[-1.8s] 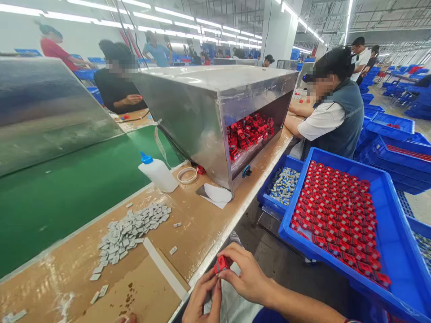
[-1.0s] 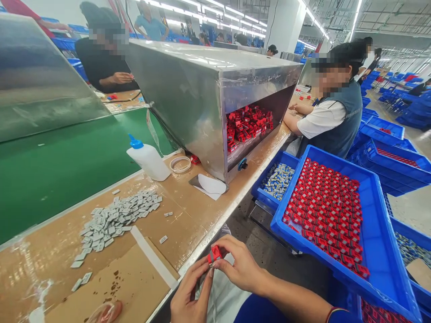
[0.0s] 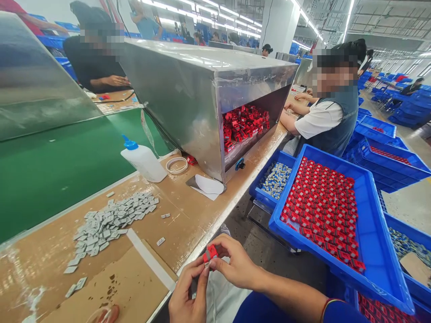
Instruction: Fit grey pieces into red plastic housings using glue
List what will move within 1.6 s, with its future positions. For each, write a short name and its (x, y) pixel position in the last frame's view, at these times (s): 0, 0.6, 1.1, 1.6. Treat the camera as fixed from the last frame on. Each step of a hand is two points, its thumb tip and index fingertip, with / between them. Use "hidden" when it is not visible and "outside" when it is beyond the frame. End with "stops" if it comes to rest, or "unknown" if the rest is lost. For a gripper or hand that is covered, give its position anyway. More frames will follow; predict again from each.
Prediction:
red plastic housing with grey insert: (210, 254) (206, 258) (204, 262) (211, 260)
left hand: (208, 268)/(208, 265) (207, 270)/(207, 253) (208, 270)/(202, 253) (216, 270)/(212, 253)
right hand: (205, 266)/(207, 252) (209, 267)/(210, 250) (206, 273)/(209, 266) (215, 264)/(214, 267)

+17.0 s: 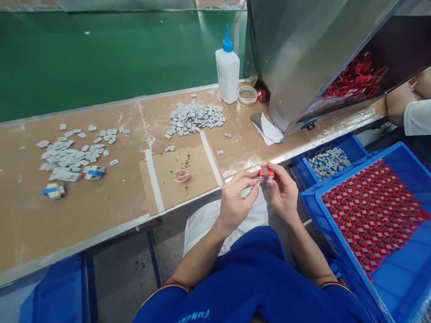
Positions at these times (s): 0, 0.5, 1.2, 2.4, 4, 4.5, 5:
red plastic housing with grey insert: (267, 176) (261, 178) (257, 181) (259, 194) (231, 192) (231, 185) (247, 177)
left hand: (259, 183)/(264, 182) (258, 188)/(257, 187) (254, 191)/(252, 191) (259, 206)/(251, 196) (225, 207)/(221, 201) (225, 199)/(224, 194) (242, 175)/(243, 179)
right hand: (269, 181)/(265, 165) (266, 184)/(260, 170) (261, 189)/(256, 173) (262, 203)/(256, 185) (230, 203)/(226, 184) (231, 194)/(232, 176) (247, 181)/(247, 165)

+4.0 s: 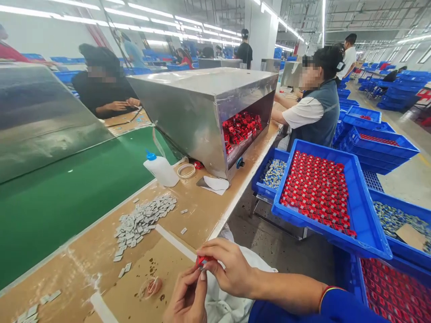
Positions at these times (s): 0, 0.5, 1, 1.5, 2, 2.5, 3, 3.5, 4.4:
red plastic housing with grey insert: (203, 262) (200, 255) (213, 237) (214, 229) (211, 229) (212, 226) (211, 228) (213, 226) (202, 241)
left hand: (204, 280)/(202, 279) (199, 271)/(202, 269) (207, 239)/(213, 241) (214, 239)/(214, 238) (208, 242)/(209, 241) (211, 241)/(211, 238) (209, 242)/(212, 240) (218, 235)/(210, 224) (209, 249)/(204, 228)
right hand: (202, 272)/(193, 258) (201, 263)/(196, 247) (215, 240)/(209, 227) (219, 236)/(212, 218) (214, 239)/(209, 221) (215, 237)/(208, 216) (215, 237)/(205, 220) (217, 228)/(214, 220) (214, 238)/(204, 240)

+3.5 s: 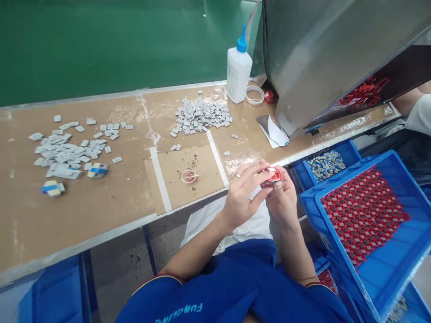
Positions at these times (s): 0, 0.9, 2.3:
red plastic housing with grey insert: (271, 177) (260, 184) (261, 182)
left hand: (272, 188)/(275, 175) (266, 199)/(270, 174) (266, 190)/(271, 173)
right hand: (275, 182)/(268, 169) (269, 190)/(264, 186) (267, 191)/(266, 193)

